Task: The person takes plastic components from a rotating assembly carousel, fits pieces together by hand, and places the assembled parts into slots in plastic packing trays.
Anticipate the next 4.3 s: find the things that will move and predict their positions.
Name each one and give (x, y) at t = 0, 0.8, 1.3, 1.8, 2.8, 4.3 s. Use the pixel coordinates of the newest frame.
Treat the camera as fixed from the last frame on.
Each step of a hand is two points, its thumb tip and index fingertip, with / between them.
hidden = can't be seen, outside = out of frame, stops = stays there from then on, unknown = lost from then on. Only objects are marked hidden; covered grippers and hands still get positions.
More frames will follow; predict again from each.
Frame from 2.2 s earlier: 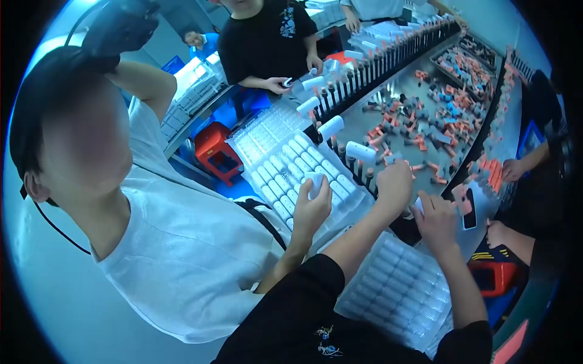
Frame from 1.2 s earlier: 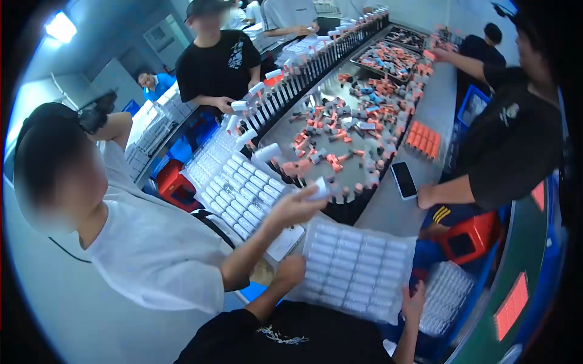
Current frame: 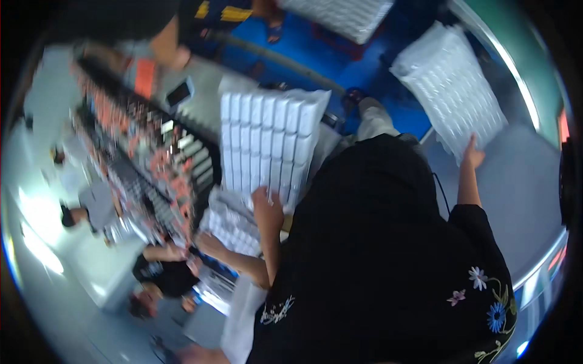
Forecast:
white plastic shells: hidden hidden (295, 195) (218, 207) (197, 219) hidden
white plastic shells: hidden hidden (303, 116) (178, 146) (188, 180) hidden
left hand: (271, 196)/(264, 190) (289, 202)/(277, 197) (302, 196)/(283, 191) (223, 205)/(205, 209) (192, 216)/(200, 218) (281, 183)/(255, 181)
right hand: (469, 131)/(477, 144) (307, 112)/(287, 115) (317, 113)/(289, 114) (189, 140)/(166, 149) (192, 188)/(180, 175) (305, 152)/(277, 148)

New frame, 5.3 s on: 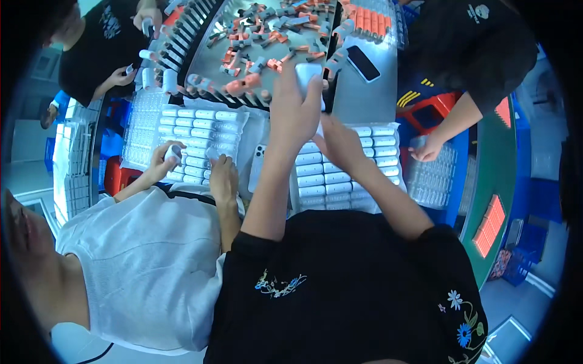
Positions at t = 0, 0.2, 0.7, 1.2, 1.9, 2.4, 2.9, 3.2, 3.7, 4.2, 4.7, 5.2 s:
white plastic shells: (309, 82) (320, 63) (291, 103) hidden hidden hidden hidden hidden hidden hidden hidden hidden
white plastic shells: (319, 130) (368, 147) (305, 77) hidden hidden hidden hidden hidden hidden hidden hidden hidden
white plastic shells: hidden hidden hidden hidden (308, 185) (314, 174) (331, 116) (340, 105) (288, 66) (286, 111) hidden hidden
white plastic shells: hidden hidden hidden hidden (387, 164) (269, 71) (341, 127) (378, 162) (438, 161) (380, 91) hidden hidden
left hand: (314, 78)/(300, 66) (323, 73)/(317, 51) (307, 100)/(292, 101) (317, 68)/(303, 64) (310, 188)/(311, 175) (325, 187)/(305, 149) (338, 121)/(320, 95) (346, 104)/(325, 86) (298, 72)/(269, 64) (296, 106)/(280, 111) (288, 58)/(283, 65) (286, 72)/(265, 72)
right hand: (312, 137)/(322, 119) (358, 148)/(365, 134) (305, 87)/(309, 67) (389, 184)/(389, 173) (388, 173)/(383, 150) (270, 92)/(266, 75) (314, 179)/(318, 169) (371, 162)/(378, 151) (436, 149)/(435, 152) (375, 98)/(376, 85) (275, 100)/(276, 87) (379, 184)/(378, 173)

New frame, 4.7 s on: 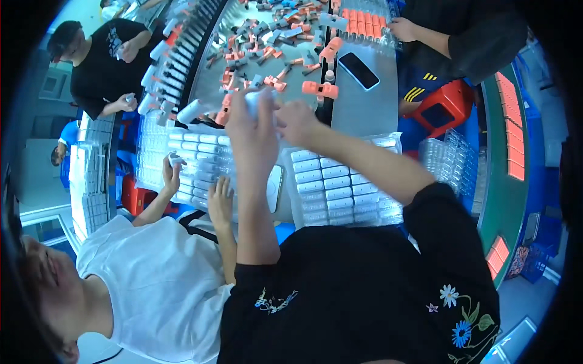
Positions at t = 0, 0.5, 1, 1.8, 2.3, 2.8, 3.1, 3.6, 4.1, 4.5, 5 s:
white plastic shells: hidden hidden (333, 194) (337, 168) (307, 116) (310, 76) (288, 107) (280, 101) (271, 96) hidden hidden
white plastic shells: hidden hidden (366, 185) (350, 58) (324, 92) (393, 102) (321, 84) hidden hidden hidden hidden
white plastic shells: hidden hidden hidden hidden hidden hidden hidden hidden hidden (324, 170) (335, 125)
white plastic shells: hidden hidden hidden hidden hidden hidden hidden hidden hidden (385, 162) (387, 146)
left hand: (267, 91)/(266, 96) (279, 93)/(259, 96) (340, 201)/(339, 191) (338, 171)/(336, 153) (308, 118)/(304, 98) (321, 85)/(300, 83) (308, 118)/(284, 120) (343, 92)/(329, 76) (296, 118)/(279, 115) (330, 182)/(331, 168) (326, 139)/(330, 114)
right hand: (269, 124)/(270, 110) (381, 197)/(380, 185) (368, 196)/(362, 184) (349, 69)/(345, 41) (327, 112)/(339, 101) (384, 99)/(387, 99) (318, 92)/(315, 77) (337, 181)/(336, 173) (380, 169)/(378, 159) (386, 169)/(382, 164) (380, 158)/(381, 130)

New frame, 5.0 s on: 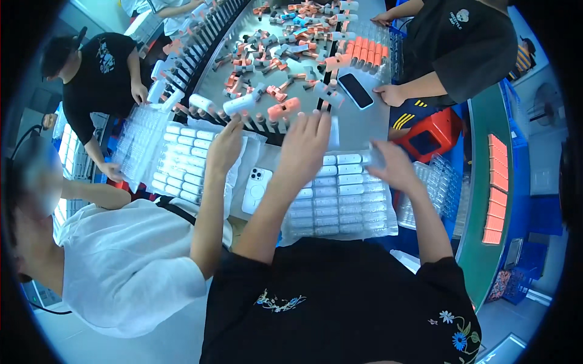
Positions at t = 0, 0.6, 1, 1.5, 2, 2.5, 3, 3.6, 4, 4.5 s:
white plastic shells: (330, 133) (257, 106) (222, 104) (276, 118) (265, 111) hidden hidden hidden hidden hidden
white plastic shells: (376, 159) (306, 105) (338, 108) hidden hidden hidden hidden hidden hidden hidden
white plastic shells: hidden hidden hidden hidden hidden (296, 179) (302, 183) (291, 182) (288, 95) (290, 151)
white plastic shells: hidden hidden hidden hidden hidden (351, 177) (353, 121) (292, 114) (354, 116) (293, 112)
left hand: (320, 145)/(327, 121) (271, 114)/(259, 94) (233, 110)/(216, 102) (284, 128)/(272, 140) (282, 125)/(267, 126) (299, 192)/(301, 180) (303, 196)/(297, 171) (296, 185)/(291, 158) (302, 102)/(287, 98) (301, 143)/(281, 146)
right hand: (369, 170)/(371, 144) (300, 111)/(309, 94) (328, 104)/(335, 108) (298, 163)/(305, 137) (361, 186)/(357, 171) (353, 188)/(348, 178) (363, 127)/(346, 107) (291, 125)/(300, 104) (344, 117)/(351, 105) (302, 135)/(308, 122)

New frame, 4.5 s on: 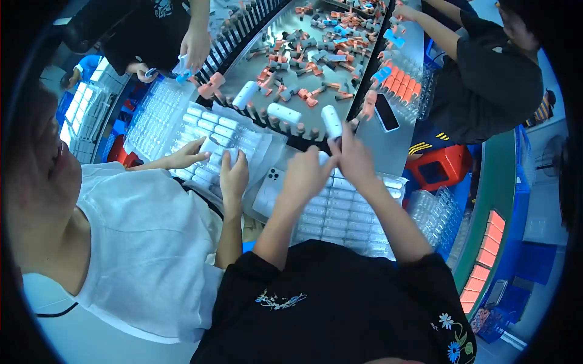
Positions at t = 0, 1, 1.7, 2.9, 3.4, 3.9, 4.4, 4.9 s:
white plastic shells: hidden (317, 170) (362, 144) (289, 141) hidden hidden hidden hidden
white plastic shells: hidden (389, 184) (348, 116) (350, 177) hidden hidden hidden hidden
white plastic shells: hidden hidden hidden hidden hidden (345, 178) (344, 172) (360, 146)
white plastic shells: hidden hidden hidden hidden hidden (367, 183) (361, 110) (396, 119)
left hand: (335, 155)/(314, 152) (319, 179)/(325, 167) (367, 150)/(356, 129) (309, 142)/(292, 140) (336, 96)/(339, 100) (353, 156)/(343, 148) (349, 184)/(351, 176) (363, 157)/(346, 123)
right hand: (336, 146)/(344, 135) (391, 192)/(391, 171) (348, 138)/(360, 126) (353, 184)/(359, 170) (375, 199)/(376, 185) (368, 192)/(368, 174) (359, 122)/(358, 98) (392, 120)/(400, 113)

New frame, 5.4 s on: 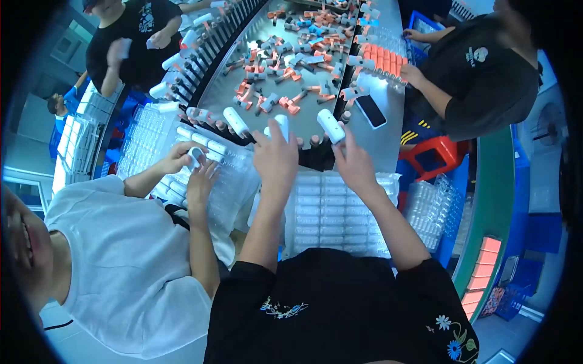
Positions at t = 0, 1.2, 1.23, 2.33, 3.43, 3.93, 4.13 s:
clear plastic tray with foam sheet: (342, 214) (344, 210) (344, 211) (385, 308) hidden (410, 268) hidden
white plastic shells: hidden hidden hidden hidden (303, 229) (336, 165) (327, 177)
white plastic shells: hidden hidden hidden hidden (372, 242) (391, 146) (343, 116)
left hand: (292, 133)/(272, 127) (293, 207)/(279, 193) (292, 209)/(276, 196) (288, 222)/(295, 211) (302, 240)/(306, 226) (340, 169)/(335, 154) (329, 178)/(329, 168)
right hand: (335, 148)/(343, 128) (392, 202)/(391, 205) (394, 204)/(393, 206) (374, 349)/(372, 349) (373, 252)/(373, 235) (389, 163)/(375, 148) (354, 123)/(332, 125)

